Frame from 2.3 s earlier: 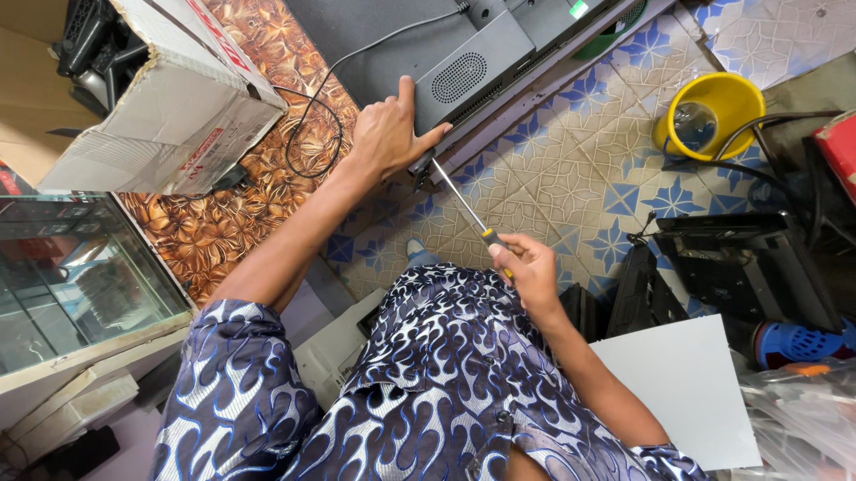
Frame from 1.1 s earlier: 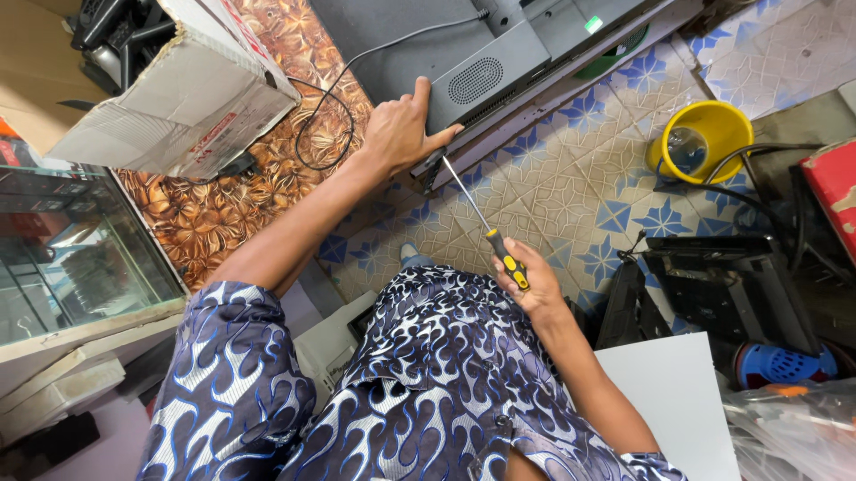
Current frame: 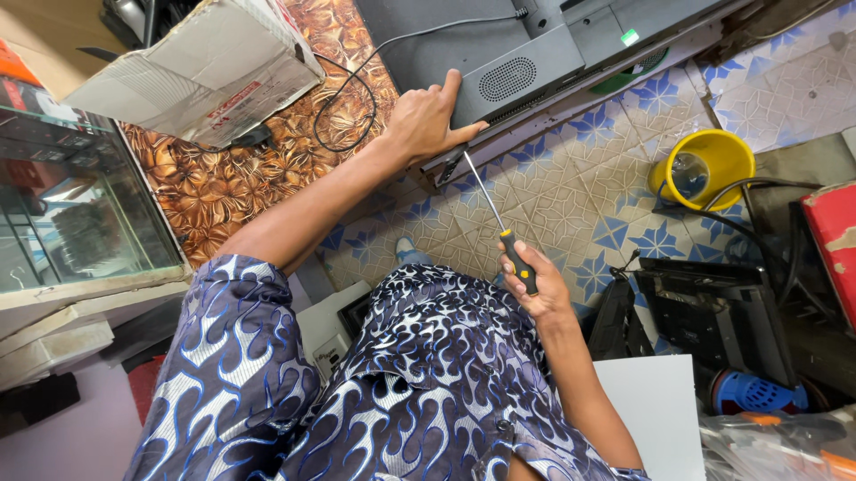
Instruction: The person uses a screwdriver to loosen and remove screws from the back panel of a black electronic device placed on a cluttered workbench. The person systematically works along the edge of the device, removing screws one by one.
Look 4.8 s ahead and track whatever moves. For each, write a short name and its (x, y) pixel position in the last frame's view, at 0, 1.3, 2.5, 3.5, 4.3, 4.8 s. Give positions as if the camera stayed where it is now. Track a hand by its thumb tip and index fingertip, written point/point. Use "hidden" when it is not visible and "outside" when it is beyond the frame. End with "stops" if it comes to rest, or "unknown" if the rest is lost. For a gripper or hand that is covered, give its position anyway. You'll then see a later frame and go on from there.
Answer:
yellow and black screwdriver: (504, 230) (495, 230) (490, 236) stops
left hand: (487, 125)/(451, 80) (481, 127)/(450, 82) (455, 171)/(433, 97) (445, 145)/(417, 144) (476, 136)/(443, 90) (482, 128)/(446, 88)
right hand: (518, 244)/(500, 247) (498, 250)/(503, 239) (490, 251)/(495, 245) (489, 255)/(494, 244) (489, 255)/(501, 236) (500, 247)/(491, 243)

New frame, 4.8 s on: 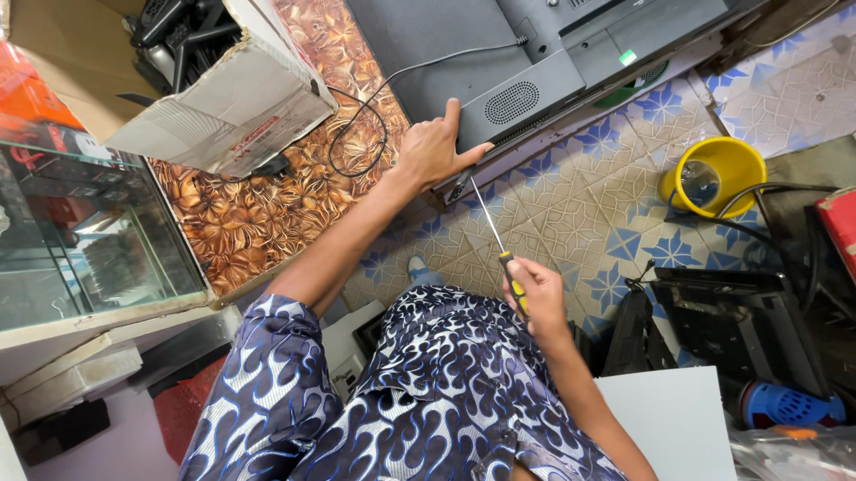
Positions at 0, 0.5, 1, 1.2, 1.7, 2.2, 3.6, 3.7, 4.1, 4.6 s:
yellow and black screwdriver: (503, 251) (506, 249) (509, 248) (510, 247) (503, 250) (504, 251) (518, 248) stops
left hand: (490, 149)/(454, 114) (491, 151)/(454, 114) (493, 146)/(452, 113) (496, 147)/(454, 118) (493, 146)/(452, 118) (493, 147)/(455, 125) (475, 159)/(450, 133) (463, 161)/(448, 135) (464, 164)/(451, 129) (466, 167)/(449, 135)
right hand: (513, 263)/(504, 259) (503, 268)/(515, 259) (514, 271)/(522, 258) (511, 267)/(521, 255) (502, 273)/(513, 262) (516, 263)/(501, 266) (523, 263)/(522, 254) (526, 267)/(529, 255) (523, 271)/(526, 259) (518, 271)/(523, 260)

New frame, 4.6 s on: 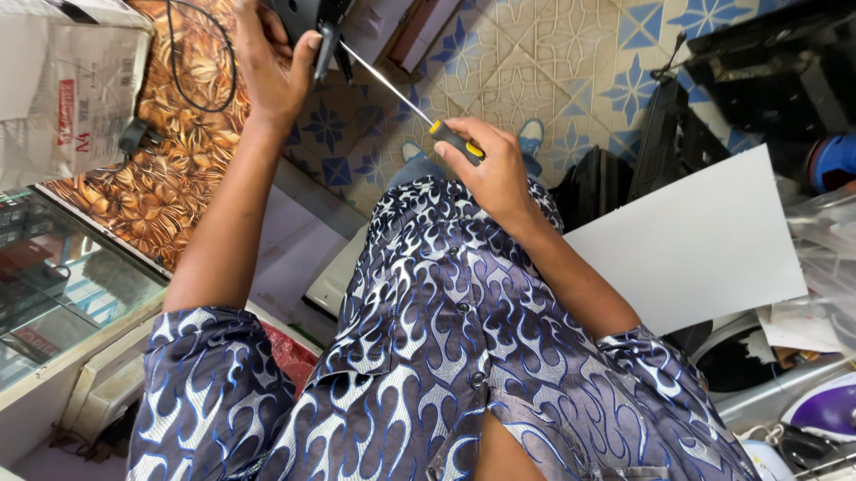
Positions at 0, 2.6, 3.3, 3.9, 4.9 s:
left hand: (313, 29)/outside (286, 29)/(276, 37) (308, 23)/outside (303, 24)/outside (303, 22)/outside
right hand: (439, 146)/(444, 129) (436, 137)/(449, 114) (453, 134)/(452, 137) (459, 120)/(445, 139) (443, 140)/(447, 117)

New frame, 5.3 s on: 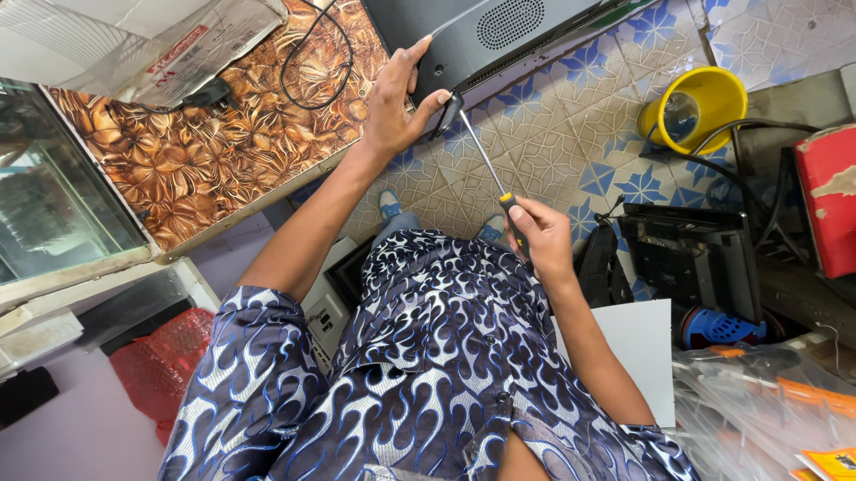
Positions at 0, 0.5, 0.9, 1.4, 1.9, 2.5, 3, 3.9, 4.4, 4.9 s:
yellow and black screwdriver: (504, 195) (512, 189) (509, 194) (523, 209) (502, 207) (508, 191) (509, 191) (501, 192) (506, 192) (500, 194)
left hand: (447, 90)/(428, 38) (446, 89)/(428, 38) (449, 93)/(429, 39) (450, 145)/(435, 127) (449, 126)/(442, 131) (455, 119)/(421, 97) (472, 113)/(437, 37) (470, 110)/(433, 40) (461, 110)/(426, 28) (469, 109)/(430, 36)
right hand: (513, 209)/(501, 200) (513, 213)/(523, 189) (518, 211)/(512, 194) (535, 226)/(524, 216) (514, 225)/(506, 213) (509, 211)/(521, 190) (507, 209)/(524, 188) (514, 204)/(504, 197) (506, 214)/(519, 193) (504, 211)/(508, 197)

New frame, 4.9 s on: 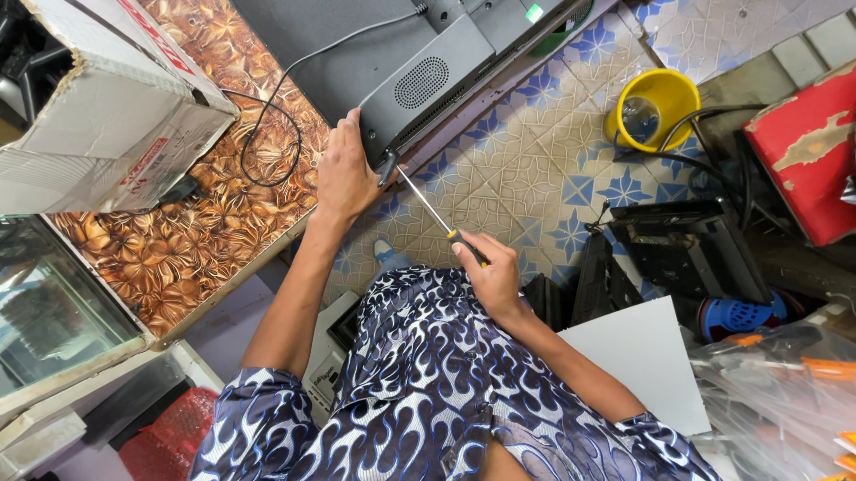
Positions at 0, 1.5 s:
yellow and black screwdriver: (448, 231) (468, 242)
left hand: (406, 162)/(358, 109) (396, 183)/(385, 197)
right hand: (454, 246)/(456, 232) (481, 248)/(474, 255)

